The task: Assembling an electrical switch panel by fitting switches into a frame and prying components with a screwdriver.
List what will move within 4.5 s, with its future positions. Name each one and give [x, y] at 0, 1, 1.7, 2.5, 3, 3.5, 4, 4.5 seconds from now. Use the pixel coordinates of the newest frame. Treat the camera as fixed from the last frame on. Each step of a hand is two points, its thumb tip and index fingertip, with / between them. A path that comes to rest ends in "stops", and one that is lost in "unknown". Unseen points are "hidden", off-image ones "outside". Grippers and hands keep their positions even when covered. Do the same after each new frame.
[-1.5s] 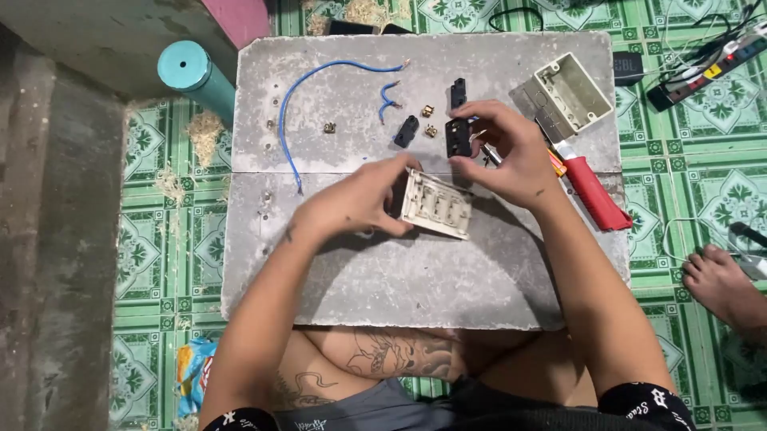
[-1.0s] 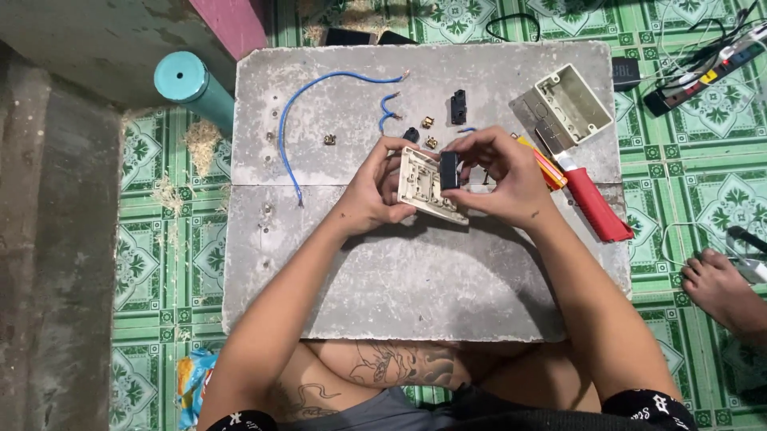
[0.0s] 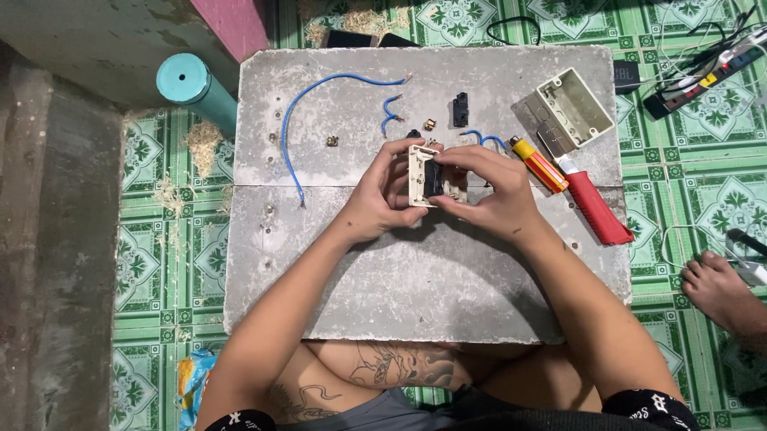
cream switch panel frame: [434, 177] [386, 133] [412, 157] [424, 167] [424, 168] [421, 168] [425, 175] [433, 189]
black switch module: [433, 178] [370, 141] [396, 159] [407, 171] [408, 172] [406, 171] [409, 176] [418, 184]
left hand: [429, 213]/[422, 139] [372, 147]/[349, 113] [396, 165]/[388, 129] [409, 169]/[411, 151] [408, 170]/[410, 152] [407, 168]/[410, 151] [408, 173]/[413, 157] [421, 186]/[424, 169]
right hand: [432, 194]/[436, 161] [409, 208]/[408, 203] [432, 178]/[433, 177] [425, 184]/[430, 189] [420, 189]/[425, 191] [423, 188]/[421, 188] [500, 144]/[498, 142] [505, 191]/[510, 191]

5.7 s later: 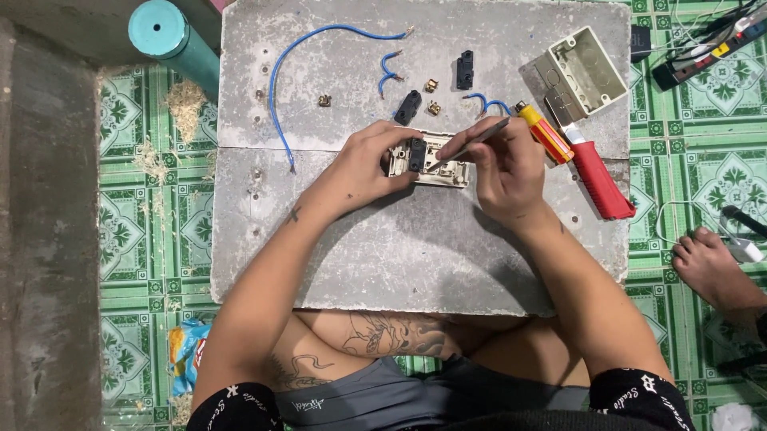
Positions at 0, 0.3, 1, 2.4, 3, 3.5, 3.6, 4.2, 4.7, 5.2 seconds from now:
silver screwdriver shaft: [469, 144] [457, 148] [449, 160] [446, 149] [438, 149] [443, 151] stops
right hand: [469, 143]/[467, 133] [455, 145]/[455, 138] [431, 160]/[450, 151] [423, 156]/[425, 145] [430, 152]/[423, 149] [425, 159]/[427, 144] [434, 152]/[422, 138] [434, 154]/[423, 152] [438, 154]/[427, 146] [440, 154]/[426, 145]

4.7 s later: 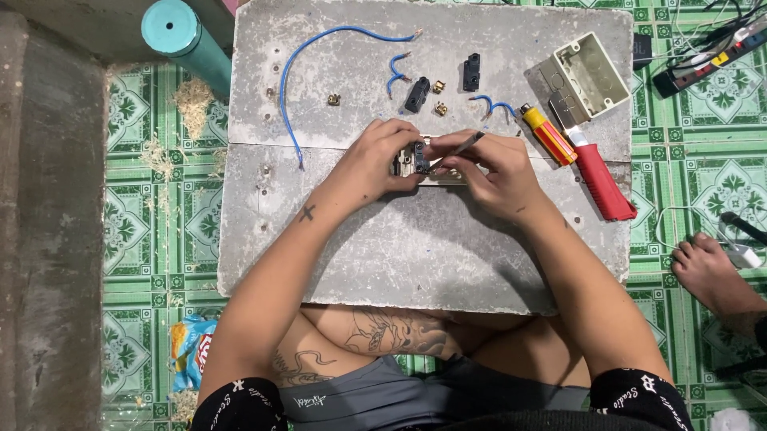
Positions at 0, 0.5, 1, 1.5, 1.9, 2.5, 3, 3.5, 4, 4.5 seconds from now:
left hand: [414, 184]/[418, 141] [415, 184]/[418, 141] [414, 182]/[418, 140] [414, 182]/[418, 139] [414, 181]/[418, 140] [413, 182]/[419, 141] [412, 182]/[418, 141] [424, 174]/[426, 138] [425, 173]/[427, 164] [424, 176]/[423, 168]

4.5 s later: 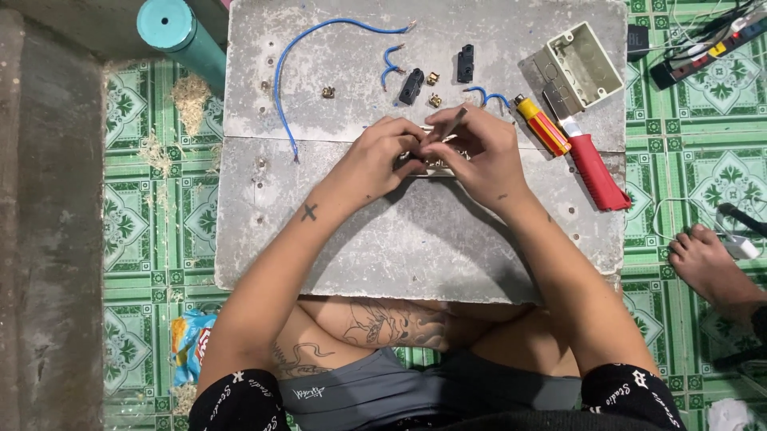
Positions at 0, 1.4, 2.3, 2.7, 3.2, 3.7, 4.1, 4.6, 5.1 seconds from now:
silver screwdriver shaft: [443, 133] [446, 140] [443, 145] [451, 141] [464, 122] [465, 138] [476, 135] [472, 136] hidden
short bent blue jumper wire: [391, 67] [391, 67] [391, 67] [391, 67] [391, 67] [391, 67] [391, 67] [384, 118] [418, 134]
left hand: [421, 167]/[419, 159] [420, 174]/[422, 155] [416, 174]/[419, 154] [415, 170]/[425, 149] [410, 171]/[420, 139] [415, 167]/[419, 139] [398, 131]/[388, 94] [378, 127]/[373, 120] [403, 124]/[395, 132]
right hand: [425, 140]/[431, 127] [427, 151]/[426, 139] [433, 151]/[424, 146] [425, 156]/[435, 148] [474, 127]/[473, 120] [479, 147]/[477, 140] [486, 144]/[485, 134] [480, 138]/[478, 131] [458, 152]/[459, 114]

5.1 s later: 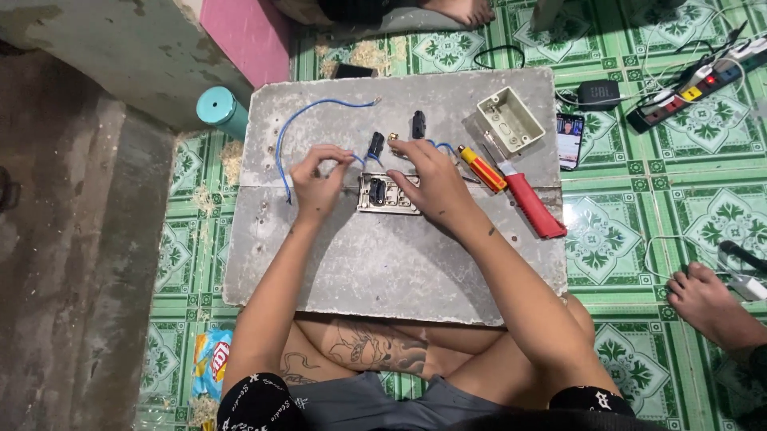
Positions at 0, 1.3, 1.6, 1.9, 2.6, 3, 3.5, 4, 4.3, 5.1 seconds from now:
cream switch panel frame: [391, 194] [391, 194] [391, 194] [391, 194] [395, 187] [394, 187] [388, 179] stops
black switch module: [376, 192] [376, 192] [376, 192] [376, 192] [378, 183] [376, 182] [371, 173] stops
silver screwdriver shaft: hidden [425, 160] [425, 160] [425, 160] [435, 160] [429, 156] [412, 175] [407, 181] stops
short bent blue jumper wire: [363, 162] [373, 183] [374, 182] [374, 184] [376, 183] [376, 181] [370, 169] stops
left hand: [356, 155]/[346, 161] [361, 182]/[359, 178] [367, 187]/[367, 186] [368, 193]/[367, 189] [369, 193]/[370, 185] [374, 198]/[374, 180] [368, 188]/[366, 172] [366, 179]/[360, 175] stops
right hand: [392, 174]/[386, 145] [380, 192]/[376, 184] [383, 189]/[377, 181] [380, 193]/[374, 183] [443, 163]/[441, 158] [441, 163]/[444, 155] [428, 182]/[427, 175] [417, 187]/[415, 180] stops

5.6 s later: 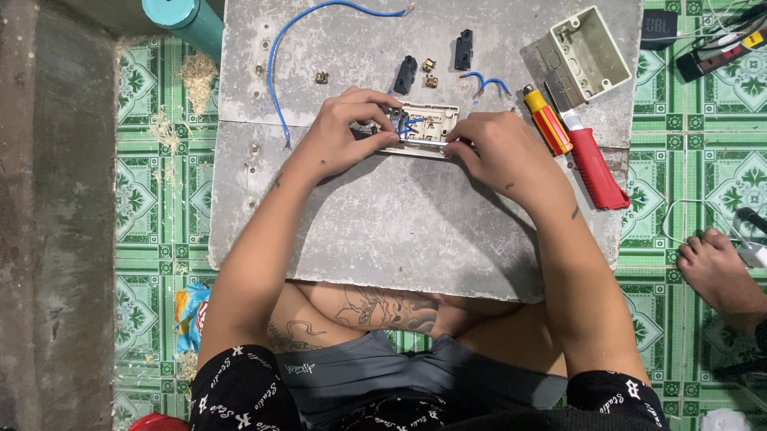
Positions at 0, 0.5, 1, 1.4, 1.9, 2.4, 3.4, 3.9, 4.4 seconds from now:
right hand: [455, 148]/[456, 146] [456, 147]/[456, 145] [454, 154]/[455, 146] [457, 151]/[456, 146] [453, 162]/[454, 139] [452, 161]/[455, 143] [451, 152]/[451, 155] [446, 153]/[455, 150] [445, 154]/[455, 167]

